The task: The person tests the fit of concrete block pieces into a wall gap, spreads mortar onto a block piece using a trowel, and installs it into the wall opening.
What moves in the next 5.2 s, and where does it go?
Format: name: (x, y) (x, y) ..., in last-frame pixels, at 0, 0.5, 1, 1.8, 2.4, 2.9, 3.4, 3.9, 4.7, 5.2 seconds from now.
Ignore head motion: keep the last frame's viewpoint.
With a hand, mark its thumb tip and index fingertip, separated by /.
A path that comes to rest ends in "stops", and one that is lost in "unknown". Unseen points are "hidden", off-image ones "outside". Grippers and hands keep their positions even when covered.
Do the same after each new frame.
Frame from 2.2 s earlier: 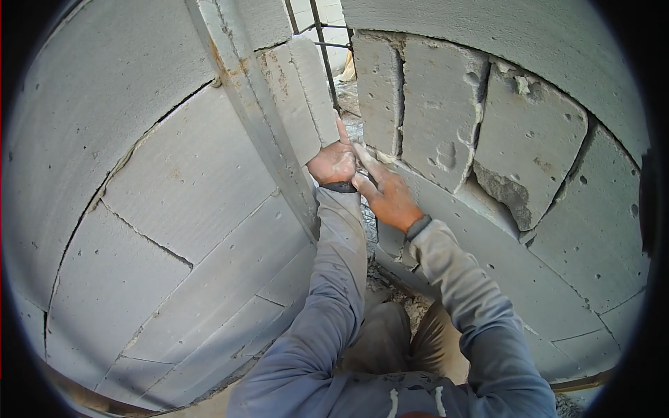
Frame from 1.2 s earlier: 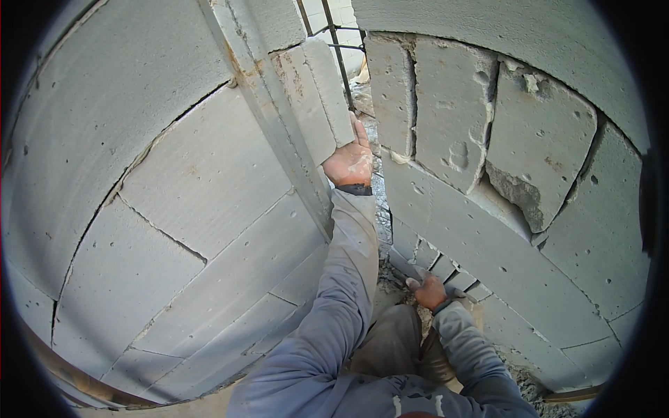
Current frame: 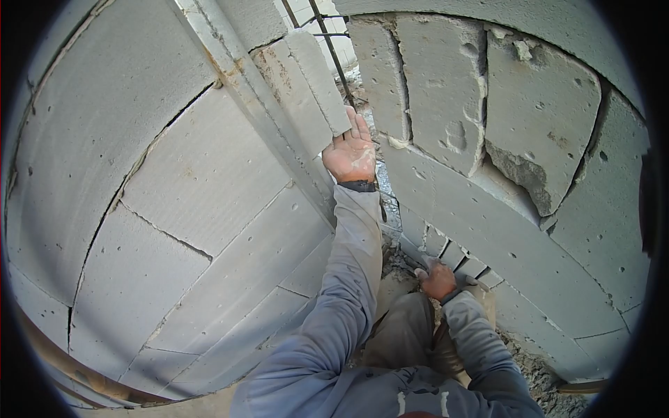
left hand: (324, 129)/(334, 115) (326, 130)/(334, 117) (324, 128)/(334, 114) (310, 117)/(319, 101) (313, 118)/(321, 102) (334, 135)/(343, 120) (326, 141)/(344, 126) (326, 132)/(340, 117) (317, 127)/(332, 110) (314, 134)/(334, 115)
right hand: (418, 272)/(426, 261) (421, 268)/(427, 251) (421, 264)/(427, 249) (420, 266)/(426, 251) (421, 264)/(427, 250) (420, 264)/(426, 249) (420, 265)/(426, 250) (419, 265)/(426, 252) (325, 98)/(349, 81) (328, 121)/(351, 107)

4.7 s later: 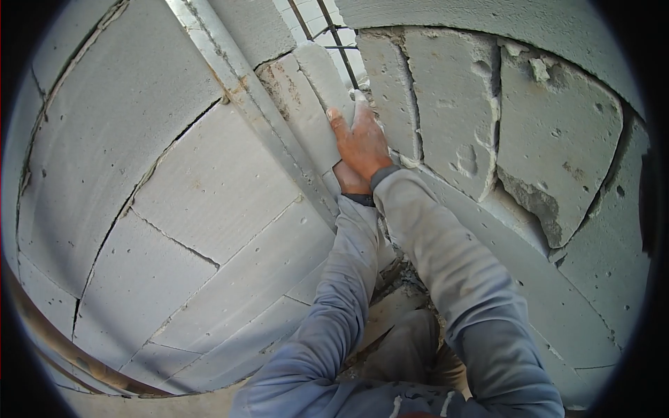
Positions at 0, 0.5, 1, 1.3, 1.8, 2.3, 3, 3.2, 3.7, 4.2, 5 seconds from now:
small cut concrete block piece: (325, 86) (334, 92) (364, 131) (386, 171) (376, 239) hidden hidden hidden outside outside outside
left hand: (328, 142)/(344, 125) (325, 149)/(346, 130) (342, 170)/(368, 152) (357, 198)/(375, 185) (335, 273)/(364, 267) outside unknown
right hand: (335, 113)/(361, 95) (339, 137)/(363, 122) (369, 190)/(394, 163) (383, 218)/(406, 185) (401, 274)/(402, 261) outside outside outside outside outside outside

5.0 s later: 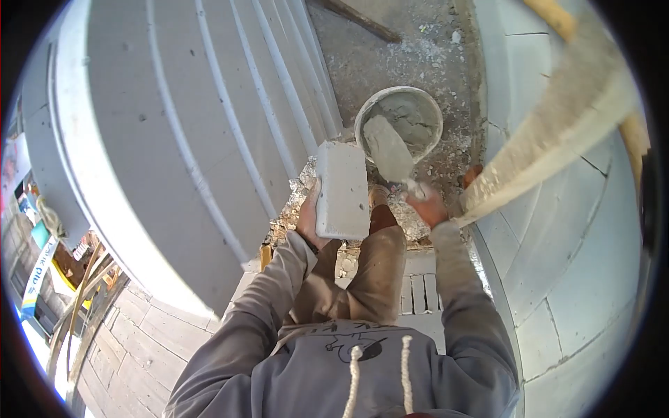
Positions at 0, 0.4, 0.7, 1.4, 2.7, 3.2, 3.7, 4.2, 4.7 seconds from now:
small cut concrete block piece: (343, 191) (361, 267) (334, 308) (276, 401) (242, 289) (243, 339) (209, 324) (218, 300) (235, 327)
mortar trowel: (395, 160) (433, 198) (429, 242) (549, 236) (359, 388) (350, 302) (406, 308) (329, 358) (367, 273)
left hand: (318, 180)/(340, 178) (323, 243)/(364, 235) (266, 270)/(344, 262) (114, 389)/(231, 365) (139, 241)/(218, 230) (156, 306)/(232, 306) (125, 283)/(188, 296) (144, 252)/(196, 266) (143, 284)/(217, 291)
right hand: (405, 198)/(414, 188) (469, 257)/(479, 241) (474, 314)/(493, 298) (537, 352)/(565, 330) outside (425, 375)/(442, 369) (422, 390)/(443, 378) (388, 408)/(395, 413) (443, 361)/(455, 353)

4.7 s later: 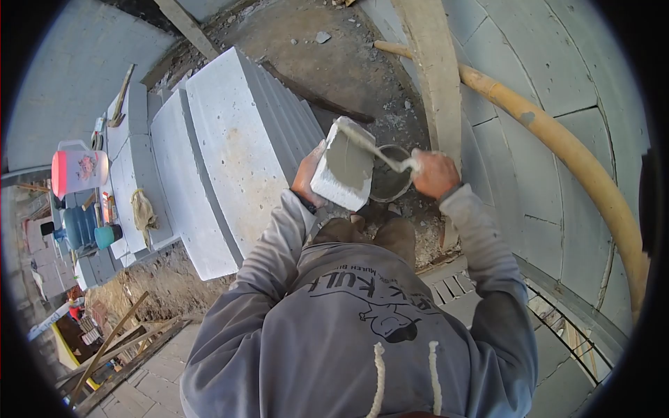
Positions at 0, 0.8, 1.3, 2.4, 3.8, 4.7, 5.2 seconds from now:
small cut concrete block piece: (345, 165) (351, 161) (361, 165) (383, 166) (524, 307) (537, 301) (542, 299)
mortar trowel: (377, 152) (396, 201) (387, 147) hidden hidden hidden hidden
left hand: (323, 142)/(343, 145) (330, 145)/(349, 143) (340, 140)/(358, 145) (367, 148)/(389, 157) (514, 285)/(514, 295) (529, 281)/(529, 290) (532, 279)/(534, 288)
right hand: (417, 170)/(417, 162) (431, 226)/(433, 216) (423, 172)/(426, 161) (406, 194)/(401, 193) (521, 312)/(528, 328) (535, 308)/(540, 316) (542, 305)/(547, 313)

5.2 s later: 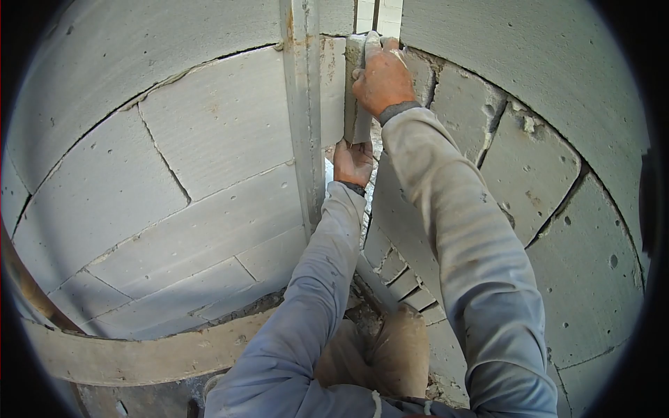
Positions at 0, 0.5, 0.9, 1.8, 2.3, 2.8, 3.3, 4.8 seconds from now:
left hand: (340, 134)/(355, 124) (343, 132)/(353, 125) (338, 128)/(348, 119) (333, 125)/(346, 118) (331, 123)/(343, 117) (339, 126)/(348, 119) (330, 124)/(345, 116) (333, 129)/(345, 120)
right hand: (362, 71)/(372, 48) (357, 68)/(367, 37) (351, 68)/(361, 36) (350, 52)/(355, 40) (351, 52)/(356, 39) (357, 56)/(377, 43) (352, 61)/(370, 46) (350, 67)/(371, 49)

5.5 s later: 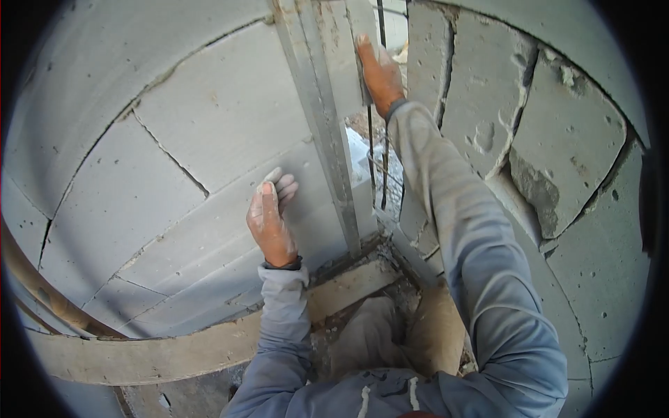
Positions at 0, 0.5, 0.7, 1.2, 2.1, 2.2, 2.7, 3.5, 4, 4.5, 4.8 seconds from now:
left hand: (260, 186)/(273, 172) (241, 176)/(252, 167) (236, 179)/(247, 170) (237, 179)/(246, 170) (241, 196)/(251, 187) (245, 194)/(254, 185) (247, 240)/(256, 230) (87, 353)/(101, 343) unknown
right hand: (361, 43)/(367, 52) (355, 47)/(371, 50) (357, 46)/(369, 52) (356, 44)/(367, 51) (357, 48)/(372, 52) (358, 48)/(371, 53) (352, 129)/(374, 111) (368, 344)/(372, 332) (205, 389)/(216, 373) unknown

